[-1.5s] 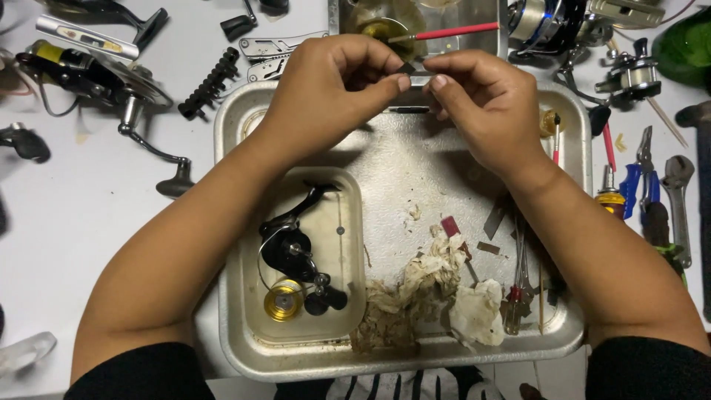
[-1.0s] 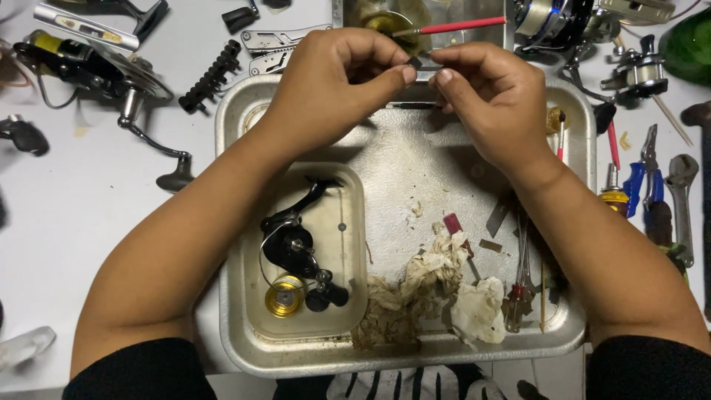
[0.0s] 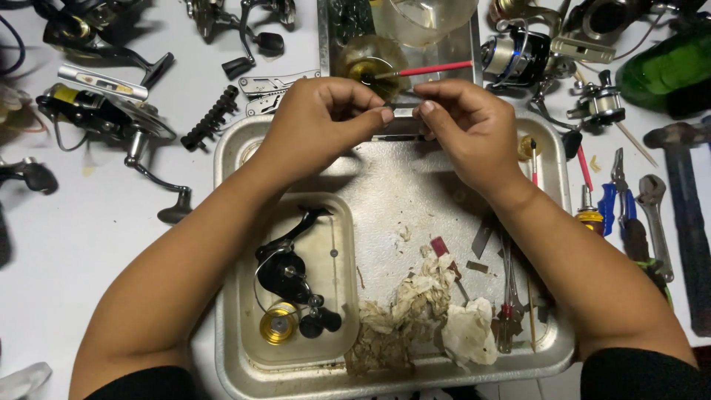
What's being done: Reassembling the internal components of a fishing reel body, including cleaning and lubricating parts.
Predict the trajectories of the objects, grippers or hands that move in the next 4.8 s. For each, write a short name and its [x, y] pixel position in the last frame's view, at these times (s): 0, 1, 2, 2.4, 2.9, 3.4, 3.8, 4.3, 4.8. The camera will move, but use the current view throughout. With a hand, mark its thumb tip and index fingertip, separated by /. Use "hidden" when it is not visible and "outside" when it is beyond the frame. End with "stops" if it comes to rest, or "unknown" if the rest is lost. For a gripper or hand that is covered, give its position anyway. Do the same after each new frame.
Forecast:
right hand: [422, 105]/[418, 90] [480, 62]/[463, 53] [471, 67]/[456, 56] [466, 70]/[452, 57] [454, 78]/[443, 67] [451, 83]/[441, 69] [425, 103]/[415, 87] stops

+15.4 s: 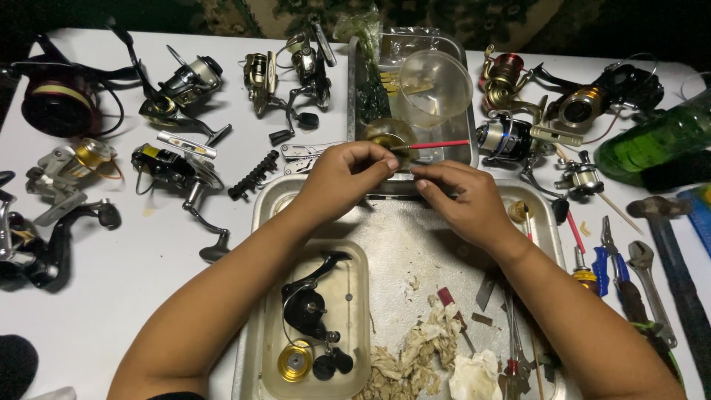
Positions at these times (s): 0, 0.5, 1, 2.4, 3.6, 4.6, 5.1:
left hand: [392, 165]/[397, 165] [393, 164]/[397, 166] [395, 166]/[400, 166] [391, 162]/[397, 161] [378, 175]/[381, 169] stops

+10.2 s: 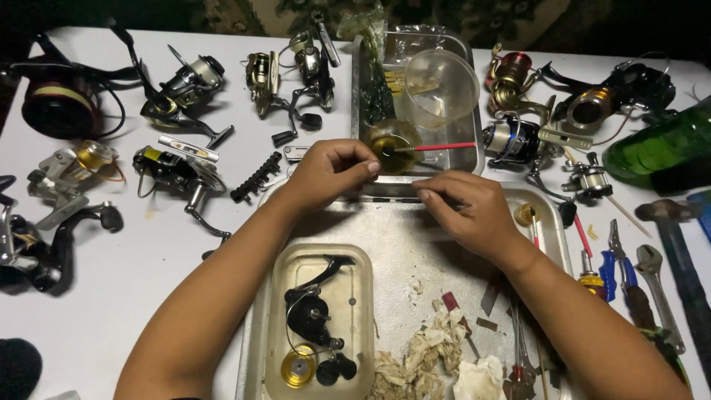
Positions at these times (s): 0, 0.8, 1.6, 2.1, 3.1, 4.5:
tiny metal reel pin: hidden hidden [412, 186] [436, 200] hidden [518, 296]
left hand: [375, 168]/[378, 170] [388, 182]/[390, 180] [404, 191]/[413, 188] [407, 197]/[411, 189] [466, 210]/[433, 232] [448, 311]/[453, 305]
right hand: [420, 189]/[410, 186] [413, 197]/[405, 178] [414, 194]/[413, 174] [447, 208]/[442, 195] [451, 223]/[460, 196] [521, 304]/[518, 298]

